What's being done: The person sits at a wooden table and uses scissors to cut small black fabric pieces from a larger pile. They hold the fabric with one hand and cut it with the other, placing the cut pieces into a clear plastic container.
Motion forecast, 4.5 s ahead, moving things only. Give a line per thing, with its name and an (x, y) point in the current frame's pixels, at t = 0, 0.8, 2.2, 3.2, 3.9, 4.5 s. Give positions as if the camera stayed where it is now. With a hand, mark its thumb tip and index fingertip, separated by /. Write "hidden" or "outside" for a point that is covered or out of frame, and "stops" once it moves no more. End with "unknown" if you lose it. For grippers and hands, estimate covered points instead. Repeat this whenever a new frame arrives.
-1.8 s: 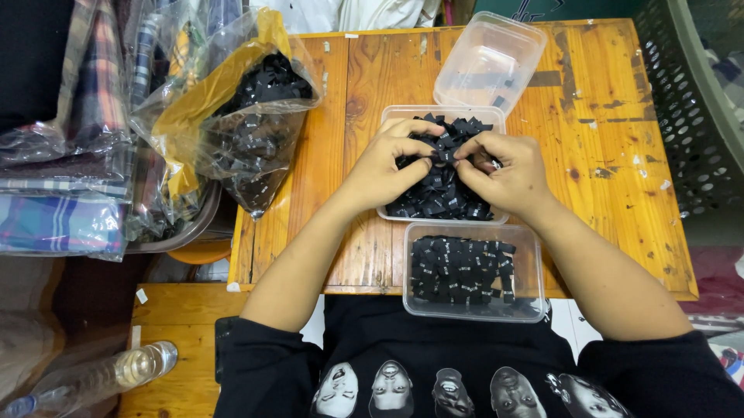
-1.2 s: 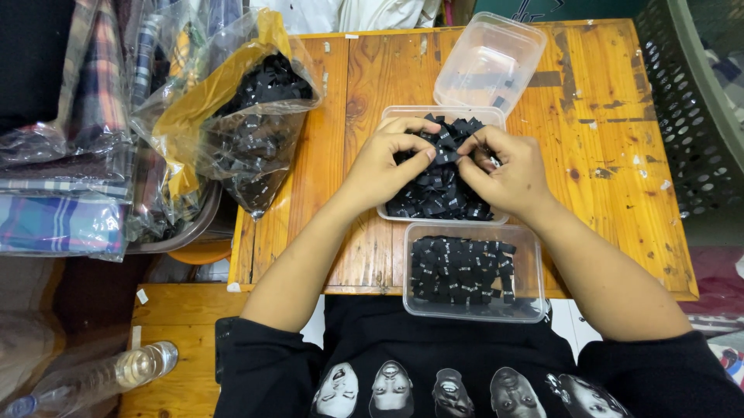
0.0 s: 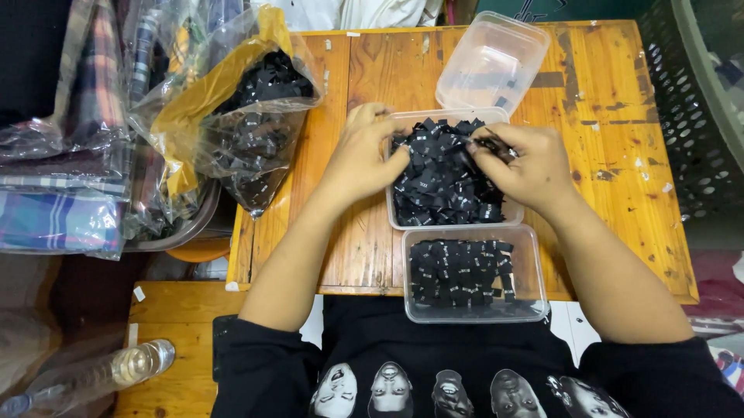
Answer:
small black thread snips: (496, 146) (531, 127) (477, 162) (515, 129) stops
left hand: (402, 154)/(407, 137) (419, 151)/(420, 147) (441, 160)/(432, 156) (429, 146)/(426, 157) (429, 153)/(428, 149) (431, 160)/(429, 152)
right hand: (477, 149)/(470, 141) (538, 115)/(490, 132) (460, 185)/(480, 166) (473, 141)/(509, 149) (464, 147)/(506, 144) (468, 151)/(508, 144)

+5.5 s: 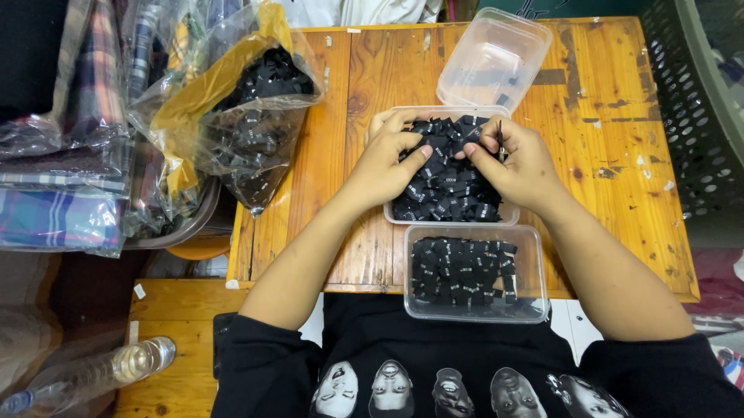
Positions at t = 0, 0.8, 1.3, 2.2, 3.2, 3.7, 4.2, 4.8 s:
small black thread snips: (500, 139) (499, 143) hidden hidden (490, 178) (516, 142) (512, 146) (509, 150)
small black fabric label: hidden hidden hidden hidden hidden (469, 152) (457, 157) (454, 167)
left hand: (434, 152)/(426, 159) (436, 148)/(426, 162) (438, 148)/(428, 163) (436, 163)/(432, 162) (436, 164)/(431, 167) (437, 158)/(443, 158) (454, 168)/(455, 148) (451, 177)/(449, 163)
right hand: (462, 147)/(489, 158) (465, 151)/(496, 155) (460, 197)/(476, 167) (456, 180)/(483, 171) (447, 174)/(481, 184) (470, 156)/(508, 159) (461, 161)/(503, 163) (457, 167)/(496, 166)

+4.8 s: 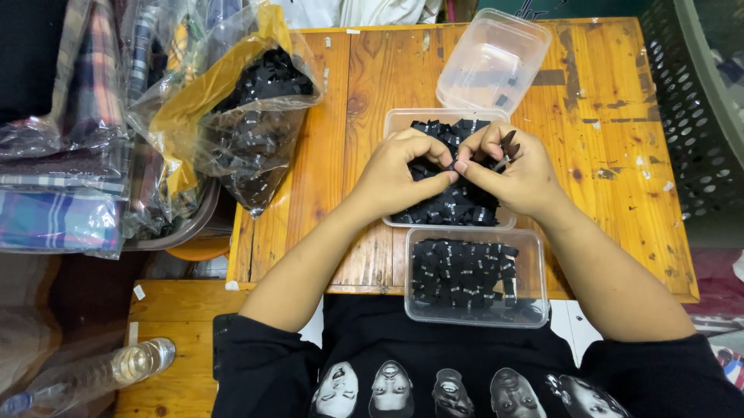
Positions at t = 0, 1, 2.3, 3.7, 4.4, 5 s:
small black thread snips: (508, 150) (472, 157) (460, 154) (484, 152) (502, 139) (501, 139)
small black fabric label: (453, 167) (450, 148) (451, 148) (458, 162) (461, 154) (458, 156)
left hand: (450, 177)/(449, 163) (440, 147)/(447, 142) (446, 147)/(449, 145) (457, 155)/(456, 139) (441, 144)/(438, 138) (454, 162)/(454, 149)
right hand: (456, 167)/(495, 167) (485, 147)/(459, 176) (467, 147)/(465, 183) (449, 188)/(451, 151) (470, 154)/(467, 147) (468, 156)/(465, 149)

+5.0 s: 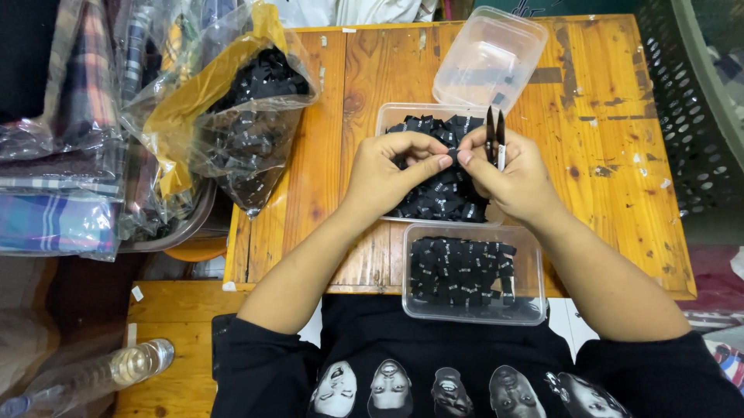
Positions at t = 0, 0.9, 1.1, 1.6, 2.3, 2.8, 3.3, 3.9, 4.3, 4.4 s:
small black thread snips: (496, 138) (495, 140) (478, 158) (463, 153) (462, 151) (461, 152) (464, 153) (497, 137) (508, 201) (498, 227)
small black fabric label: (453, 156) (449, 149) (443, 135) (450, 143) (450, 144) (450, 145) (450, 144) (448, 143) (477, 226) (464, 247)
left hand: (449, 162)/(448, 149) (444, 149)/(443, 140) (436, 138)/(436, 131) (443, 143)/(442, 137) (443, 145)/(443, 139) (444, 146)/(445, 141) (443, 145)/(444, 140) (440, 146)/(448, 138) (429, 138)/(434, 133) (416, 130)/(416, 125)
right hand: (463, 155)/(460, 148) (502, 127)/(464, 144) (485, 136)/(450, 167) (470, 140)/(459, 181) (470, 140)/(464, 180) (468, 141)/(468, 183) (469, 140)/(466, 184) (472, 152)/(460, 139) (471, 222)/(466, 223) (465, 256)/(457, 250)

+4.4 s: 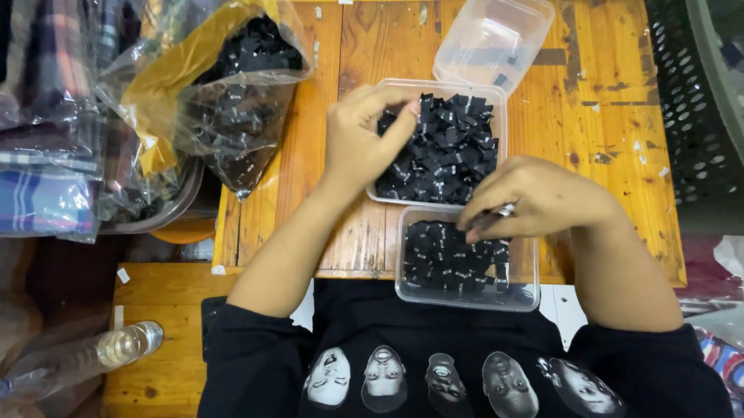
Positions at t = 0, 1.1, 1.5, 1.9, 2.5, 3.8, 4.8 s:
small black thread snips: (500, 212) (504, 131) (501, 132) (500, 134) (506, 126) (508, 119) (507, 126)
left hand: (417, 108)/(417, 103) (426, 141)/(410, 162) (453, 155)/(446, 111) (438, 135)/(438, 145) (434, 132)/(435, 144) (433, 137)/(428, 144) (444, 137)/(447, 128)
right hand: (464, 243)/(457, 236) (476, 131)/(507, 156) (470, 135)/(496, 158) (469, 138)/(475, 149) (470, 136)/(474, 137) stops

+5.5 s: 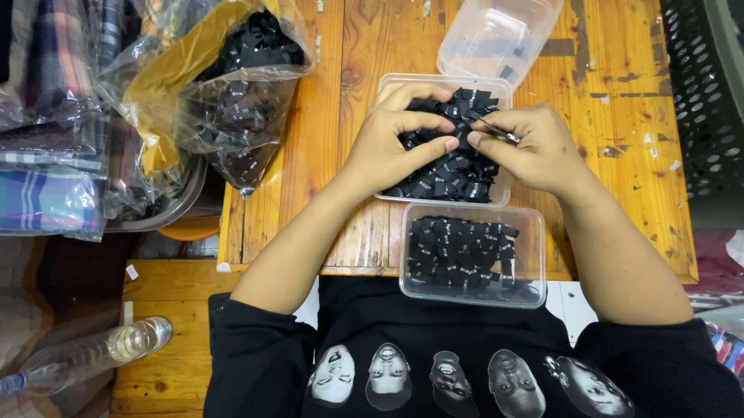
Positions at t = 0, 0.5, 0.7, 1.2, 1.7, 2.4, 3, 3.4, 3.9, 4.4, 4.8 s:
small black thread snips: (496, 130) (498, 129) (498, 126) (506, 137) (544, 103) (559, 63) (540, 88) (553, 78) (544, 82) (540, 77) (542, 82)
clear square container heaped with black labels: (444, 139) (444, 139) (444, 139) (444, 139) (444, 139) (439, 131) (442, 128) (438, 111) (430, 106) (429, 98) (427, 89)
left hand: (454, 145)/(454, 129) (445, 141)/(444, 139) (443, 139)/(443, 139) (440, 139)/(438, 138) (427, 130)/(435, 131) (357, 70)/(384, 51) (374, 76)/(394, 71) (380, 63)/(401, 65) (378, 68)/(387, 53) (379, 65)/(385, 50) (385, 77)/(383, 41)
right hand: (474, 136)/(468, 138) (480, 131)/(469, 139) (479, 127)/(471, 140) (472, 144)/(469, 139) (524, 91)/(511, 98) (532, 55)/(530, 86) (517, 86)/(525, 109) (535, 72)/(535, 105) (529, 75)/(524, 111) (535, 71)/(521, 102) (535, 73)/(521, 110)

